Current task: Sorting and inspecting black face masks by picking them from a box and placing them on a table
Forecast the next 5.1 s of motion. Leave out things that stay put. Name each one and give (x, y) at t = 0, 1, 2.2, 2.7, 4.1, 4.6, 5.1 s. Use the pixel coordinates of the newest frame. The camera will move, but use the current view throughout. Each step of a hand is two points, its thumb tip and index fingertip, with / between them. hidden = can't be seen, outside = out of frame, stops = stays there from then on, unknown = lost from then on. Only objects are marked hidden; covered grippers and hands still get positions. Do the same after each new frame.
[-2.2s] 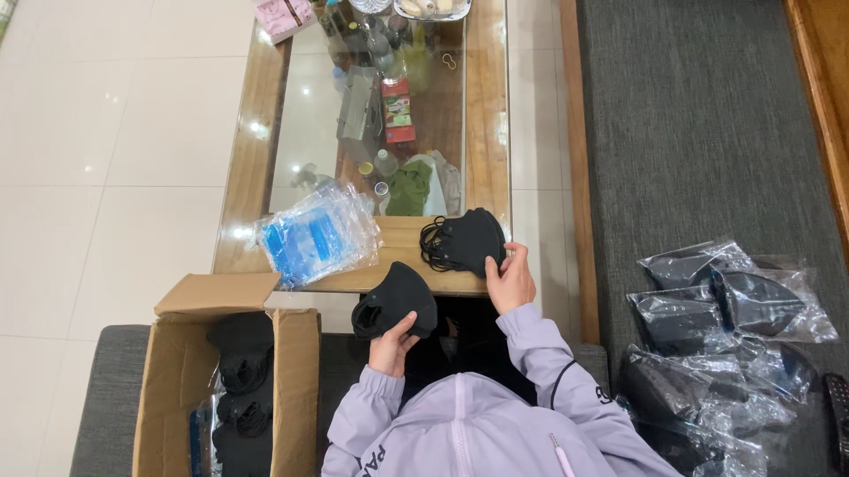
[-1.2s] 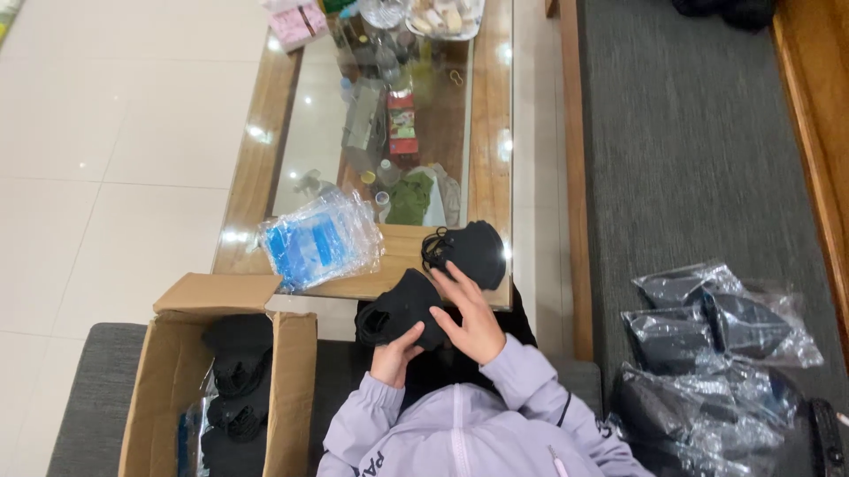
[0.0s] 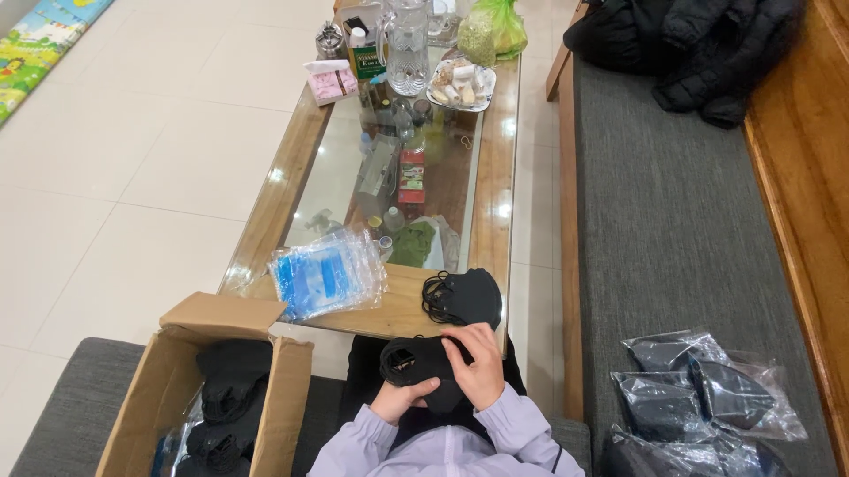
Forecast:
stack of black face masks: (419, 368) (385, 346) (401, 348) (412, 348) (399, 352) (400, 354) (394, 349)
black face mask: (428, 362) (462, 294) (467, 295) (471, 299) (471, 299) (471, 299) hidden
black face mask: hidden hidden hidden hidden (417, 337) (422, 341) (472, 298)
left hand: (438, 381)/(432, 363) (408, 353)/(394, 365) (418, 365)/(413, 356) (430, 365)/(424, 352) (420, 360)/(415, 352) (425, 358)/(412, 362) (417, 358)/(400, 368)
right hand: (446, 340)/(442, 331) (472, 319)/(473, 316) (476, 318)/(487, 298) (441, 344)/(447, 316) (434, 356)/(436, 342) (443, 348)/(445, 344) (485, 316)/(487, 312)

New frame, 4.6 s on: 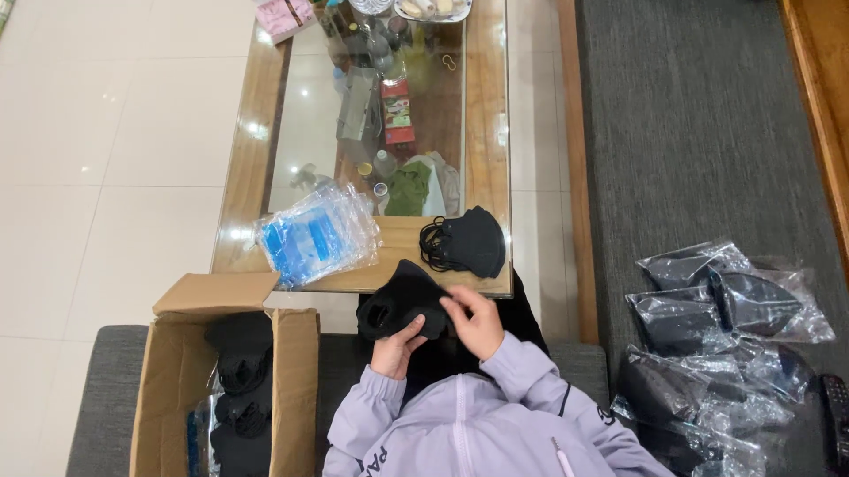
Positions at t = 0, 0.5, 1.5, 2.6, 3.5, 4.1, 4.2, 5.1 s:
stack of black face masks: (401, 306) (394, 303) (401, 300) (422, 320) (391, 306) (389, 304) (390, 303) (418, 310)
black face mask: (418, 294) (470, 239) (461, 239) (469, 236) (469, 236) hidden hidden hidden
black face mask: hidden hidden hidden (431, 313) (436, 262) (467, 240) stops
left hand: (426, 308)/(415, 311) (417, 310)/(404, 320) (421, 316)/(416, 307) (444, 332)/(436, 315) (413, 311)/(404, 311) (407, 313)/(401, 307) (408, 313)/(402, 307) (434, 321)/(431, 309)
right hand: (442, 297)/(444, 292) (485, 256)/(487, 251) (481, 259)/(489, 241) (445, 290)/(442, 286) (456, 274)/(462, 276) (487, 254)/(495, 243) (486, 254)/(497, 240) (439, 294)/(437, 269)

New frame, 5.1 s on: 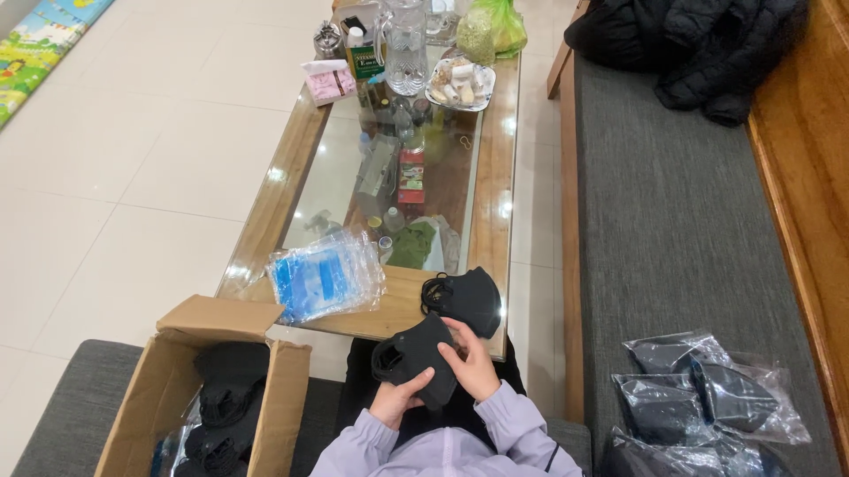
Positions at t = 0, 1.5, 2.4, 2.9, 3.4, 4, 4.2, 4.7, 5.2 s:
stack of black face masks: (417, 358) (397, 357) (366, 357) (354, 370) (372, 362) (385, 352) (395, 348) (422, 350) (424, 355)
black face mask: hidden (414, 345) (466, 290) (468, 287) (466, 290) (463, 296) stops
left hand: (431, 371)/(428, 360) (420, 371)/(413, 359) (390, 366)/(380, 373) (376, 375)/(367, 386) (394, 370)/(383, 382) (404, 364)/(395, 354) (412, 360)/(403, 351) (437, 362)/(431, 352) (440, 373)/(434, 356)
right hand: (439, 344)/(440, 319) (435, 358)/(436, 352) (483, 304)/(486, 297) (487, 301)/(491, 291) (483, 305)/(493, 292) (476, 308)/(494, 290) (473, 307)/(491, 289) (451, 328)/(457, 301) (445, 333)/(442, 313)

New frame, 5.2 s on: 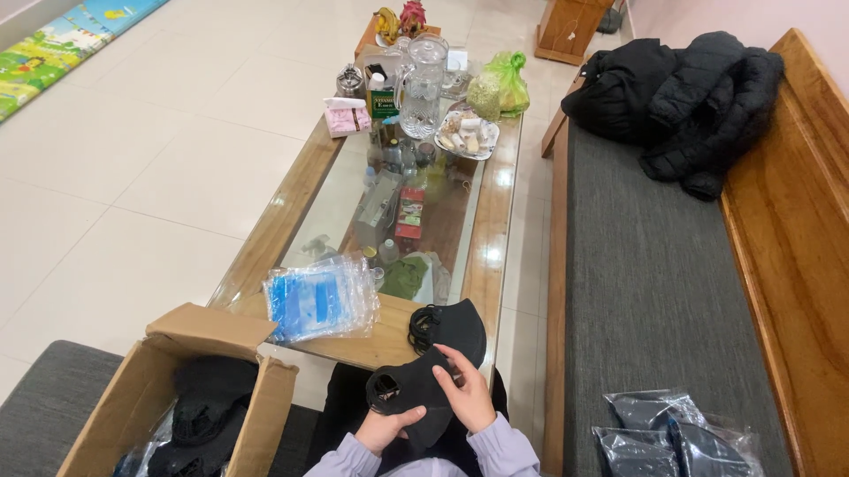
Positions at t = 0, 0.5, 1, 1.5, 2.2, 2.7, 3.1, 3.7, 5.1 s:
stack of black face masks: (411, 390) (398, 389) (382, 378) (369, 377) (376, 379) (386, 382) (400, 382) (410, 399) (370, 380)
black face mask: hidden (413, 382) (400, 367) (453, 330) (450, 329) (450, 330) (452, 328) (452, 328) hidden
black face mask: hidden hidden hidden hidden hidden hidden hidden (419, 392) (445, 331)
left hand: (424, 410)/(419, 392) (414, 400)/(408, 388) (399, 389)/(390, 378) (394, 382)/(373, 390) (393, 393)/(382, 380) (402, 395)/(393, 385) (414, 398)/(409, 384) (422, 418)/(418, 404) (393, 391)/(373, 388)
right hand: (436, 368)/(434, 347) (429, 377)/(429, 371) (432, 376)/(428, 368) (468, 349)/(475, 340) (463, 348)/(472, 330) (461, 350)/(467, 332) (424, 377)/(426, 351) (434, 367)/(430, 352) (454, 358)/(456, 352)

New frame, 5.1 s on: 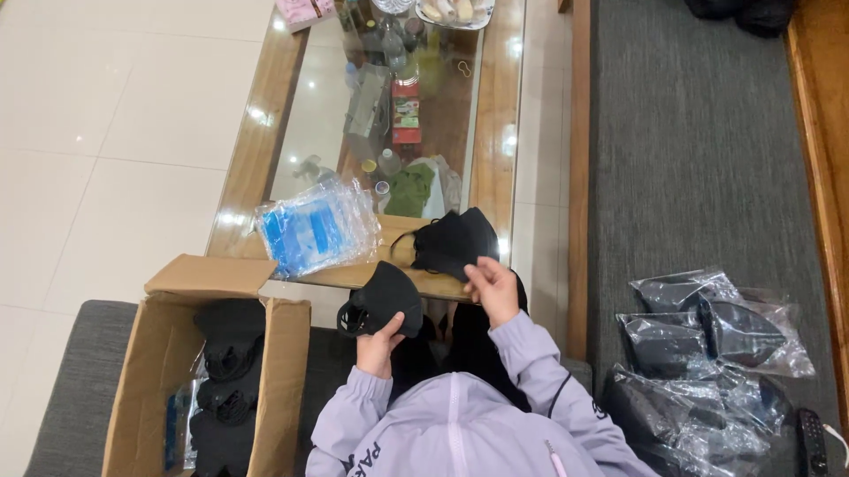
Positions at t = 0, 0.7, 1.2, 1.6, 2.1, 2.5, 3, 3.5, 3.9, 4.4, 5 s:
stack of black face masks: (383, 302) (389, 305) (398, 303) (409, 304) (419, 311) (423, 324) (401, 309) (394, 306) (385, 304) (388, 305) (397, 304)
black face mask: hidden hidden hidden hidden hidden (433, 316) (416, 299) (411, 297) (461, 243) stops
left hand: (408, 311)/(389, 308) (407, 317)/(393, 306) (415, 318)/(403, 305) (427, 318)/(419, 305) (435, 327)/(427, 310) (440, 335)/(436, 324) (420, 317)/(414, 308) (414, 319)/(403, 307) (410, 311)/(393, 315) (407, 318)/(396, 307) (413, 317)/(406, 310)
right hand: (468, 269)/(469, 263) (476, 262)/(486, 246) (474, 265)/(478, 245) (437, 291)/(438, 266) (443, 295)/(442, 274) (443, 293)/(442, 292) (434, 309)/(432, 293) (442, 298)/(437, 288) (476, 263)/(481, 254) (481, 258)/(490, 242) (478, 261)/(482, 242)

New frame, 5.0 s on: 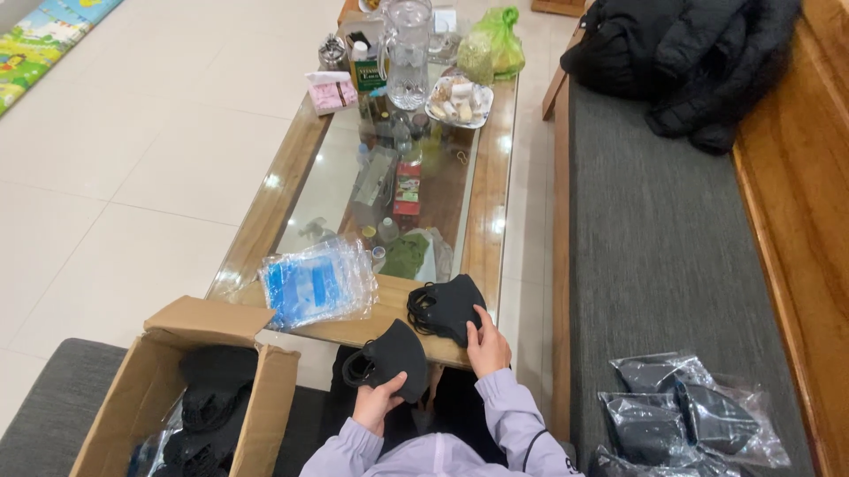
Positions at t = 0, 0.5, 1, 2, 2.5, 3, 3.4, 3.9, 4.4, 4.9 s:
stack of black face masks: (390, 360) (402, 370) (415, 385) (417, 416) (410, 400) (398, 366) (402, 363) (396, 363) (403, 356) (407, 356)
black face mask: hidden hidden hidden (428, 410) (425, 392) (426, 358) (456, 308) stops
left hand: (405, 373)/(398, 368) (417, 381)/(415, 374) (426, 403)/(422, 386) (430, 427)/(425, 405) (426, 407)/(421, 392) (430, 370)/(417, 360) (420, 370)/(410, 359) (410, 373)/(401, 351) (419, 364)/(414, 354) (418, 371)/(415, 354)
right hand: (470, 323)/(474, 307) (464, 325)/(471, 309) (436, 366)/(436, 345) (433, 384)/(438, 382) (433, 384)/(434, 373) (441, 360)/(447, 359) (476, 316)/(481, 308) (475, 319)/(483, 300) (473, 319)/(478, 304) (428, 366)/(435, 341)

